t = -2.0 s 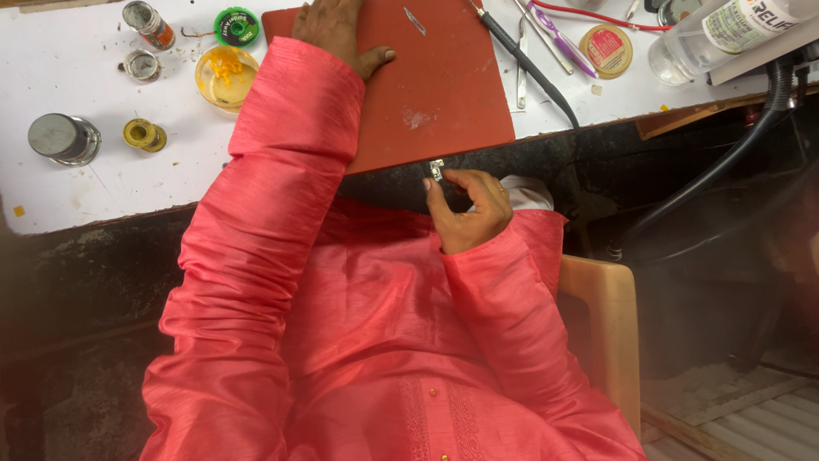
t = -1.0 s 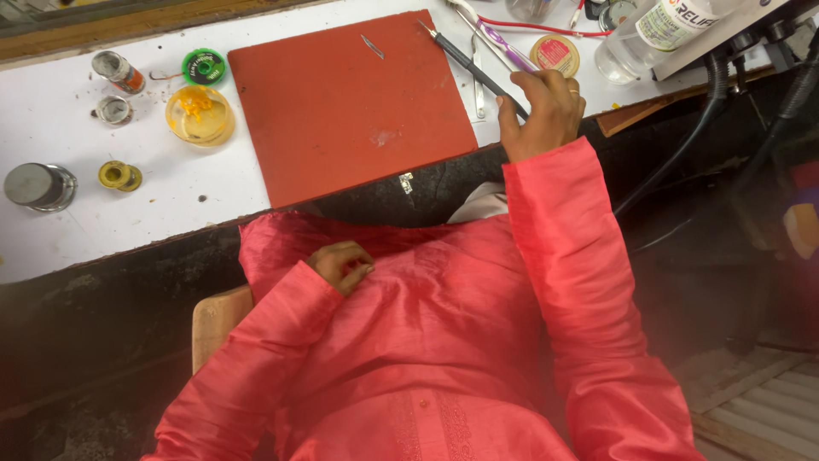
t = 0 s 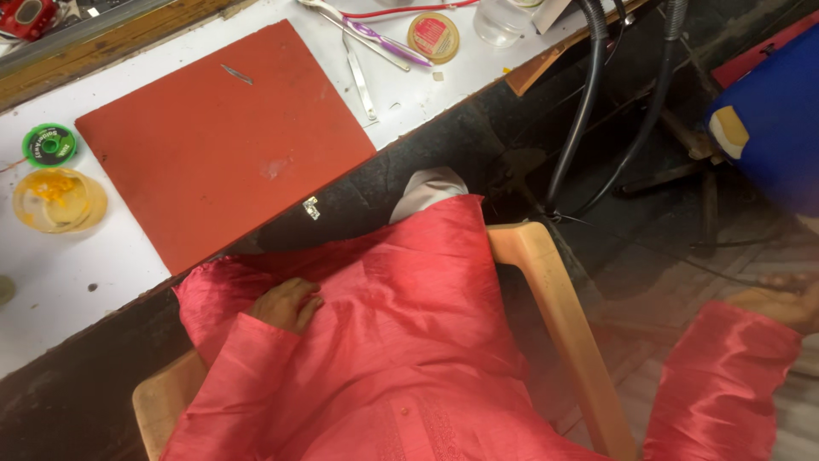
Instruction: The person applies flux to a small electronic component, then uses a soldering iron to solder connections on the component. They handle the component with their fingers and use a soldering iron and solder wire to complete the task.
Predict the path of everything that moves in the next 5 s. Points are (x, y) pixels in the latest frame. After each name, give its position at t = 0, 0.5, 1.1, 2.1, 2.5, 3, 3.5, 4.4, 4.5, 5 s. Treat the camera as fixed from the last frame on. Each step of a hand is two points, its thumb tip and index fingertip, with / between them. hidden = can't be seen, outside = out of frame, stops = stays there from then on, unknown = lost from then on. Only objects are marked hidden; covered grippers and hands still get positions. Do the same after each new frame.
small circuit board: (311, 207) (311, 207) (311, 207) (327, 217) (333, 219) (345, 201) (293, 180) (286, 182) stops
dark grey soldering iron: (804, 287) (734, 276) (709, 189) (367, 183) (361, 185) (371, 171) (299, 148) (369, 152) (344, 174) (327, 180)
left hand: (320, 297)/(318, 288) (317, 298)/(316, 290) (325, 284)/(323, 275) (288, 232)/(280, 225) (292, 233)/(285, 224) (303, 228)/(286, 207) (292, 192)/(280, 177) (305, 208)/(288, 196) (336, 217)/(320, 199) (344, 182)/(368, 184)
right hand: (781, 268)/(785, 253) (723, 265)/(706, 259) (691, 207)/(701, 191) (359, 222)/(359, 225) (354, 227)/(356, 229) (377, 214)/(378, 215) (328, 182)/(333, 185) (405, 185)/(398, 161) (385, 200)/(382, 178) (342, 268)/(359, 227)

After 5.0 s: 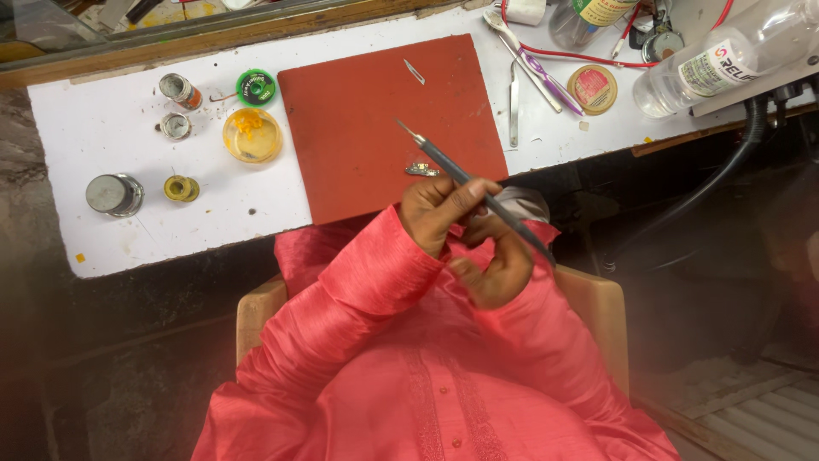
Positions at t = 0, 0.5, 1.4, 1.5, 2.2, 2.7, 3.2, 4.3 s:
dark grey soldering iron: (470, 187) (528, 185) (496, 163) (498, 163) (521, 205) (550, 194) (539, 202) (464, 201)
yellow solder wire spool: (180, 188) (180, 188) (180, 188) (180, 188) (180, 188) (180, 188) (179, 185) (409, 217)
left hand: (473, 189)/(490, 197) (430, 234)/(429, 235) (291, 186)/(230, 155) (290, 194)/(233, 165) (155, 200)/(135, 190) (167, 204)/(163, 168) (200, 194)/(181, 166) (422, 232)/(410, 191)
right hand: (451, 264)/(476, 234) (518, 190)/(518, 165) (512, 154)/(491, 154) (513, 152)/(491, 155) (515, 202)/(516, 183) (566, 201)/(560, 188) (563, 218)/(557, 200) (430, 216)/(453, 195)

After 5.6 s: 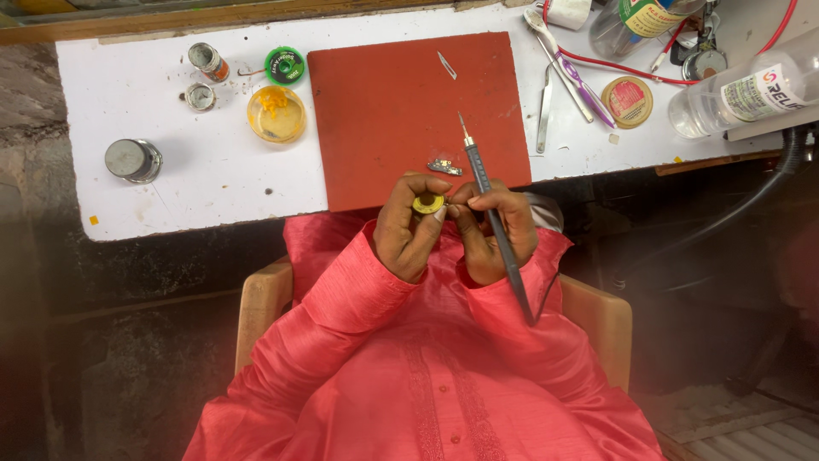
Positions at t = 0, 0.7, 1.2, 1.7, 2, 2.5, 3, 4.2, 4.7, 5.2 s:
dark grey soldering iron: (490, 205) (566, 193) (517, 204) (518, 209) (518, 209) (517, 210) (516, 209) (511, 210) (524, 205) (541, 204)
yellow solder wire spool: (429, 202) (387, 180) (402, 186) (417, 193) (417, 193) (417, 195) (403, 190) (407, 191) (257, 171) (215, 155)
left hand: (437, 209)/(442, 190) (404, 181)/(395, 168) (428, 187)/(407, 173) (441, 189)/(422, 177) (439, 187)/(422, 176) (439, 189)/(422, 178) (425, 185)/(406, 175) (430, 186)/(413, 175) (277, 164)/(261, 158) (243, 157)/(211, 147)
right hand: (453, 207)/(478, 201) (592, 215)/(566, 184) (545, 200)/(518, 192) (542, 197)/(513, 195) (543, 198)/(512, 196) (540, 200)/(512, 196) (540, 199)/(512, 195) (538, 200)/(507, 196) (553, 198)/(520, 191) (536, 201)/(529, 179)

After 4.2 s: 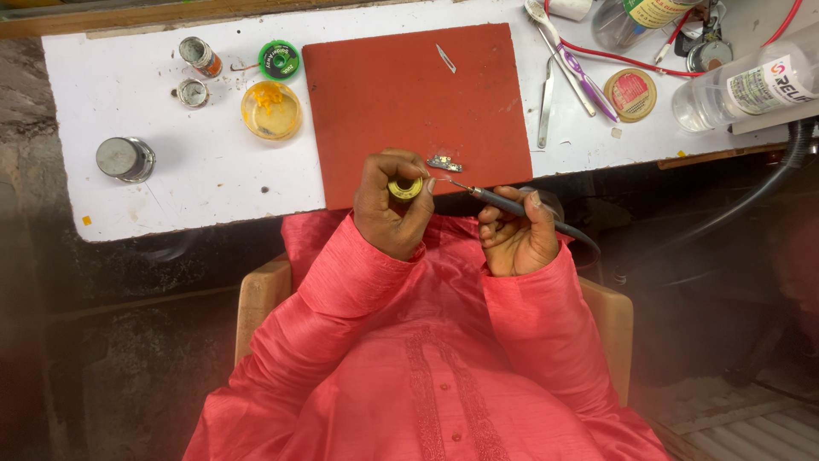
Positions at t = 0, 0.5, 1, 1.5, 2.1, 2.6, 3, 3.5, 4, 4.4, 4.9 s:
dark grey soldering iron: (512, 206) (525, 201) (542, 201) (547, 215) (535, 230) (524, 239) (518, 240) (514, 242) stops
yellow solder wire spool: (406, 188) (253, 168) (209, 151) stops
left hand: (429, 182)/(411, 172) (273, 160)/(256, 154) (239, 153)/(206, 143) (405, 181)/(401, 164) (434, 167)/(434, 160) (444, 173)/(433, 167) stops
right hand: (539, 196)/(507, 192) (554, 194)/(520, 187) (537, 197)/(530, 174) (535, 206)/(534, 193) (509, 218)/(518, 202) (494, 219)/(503, 208) (487, 214)/(501, 206) (482, 214)/(493, 206) stops

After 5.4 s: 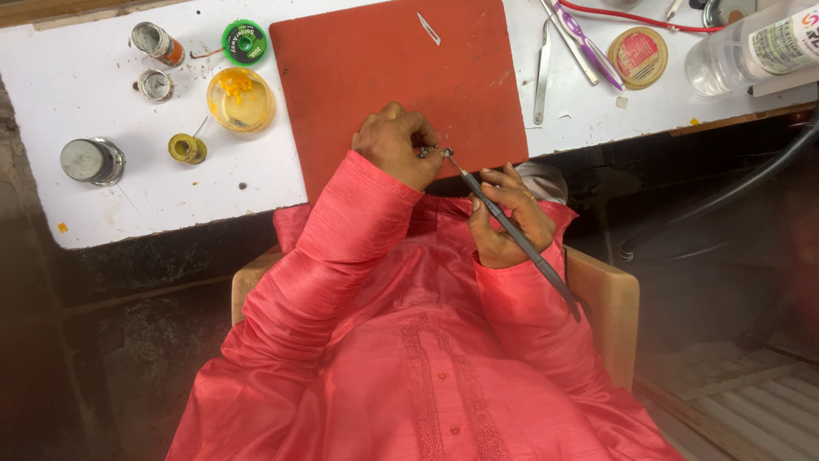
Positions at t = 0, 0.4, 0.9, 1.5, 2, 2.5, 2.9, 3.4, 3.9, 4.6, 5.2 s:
dark grey soldering iron: (509, 225) (511, 224) (508, 222) (509, 223) (509, 223) (508, 224) (508, 223) (507, 223) (487, 228) stops
right hand: (477, 195)/(487, 187) (479, 192)/(487, 187) (478, 191)/(487, 186) (478, 191)/(486, 185) (478, 192)/(487, 187) (478, 193)/(486, 186) (478, 192)/(486, 185) (476, 189)/(485, 184) (471, 200)/(468, 190) (471, 208)/(462, 195) (471, 208)/(462, 196)

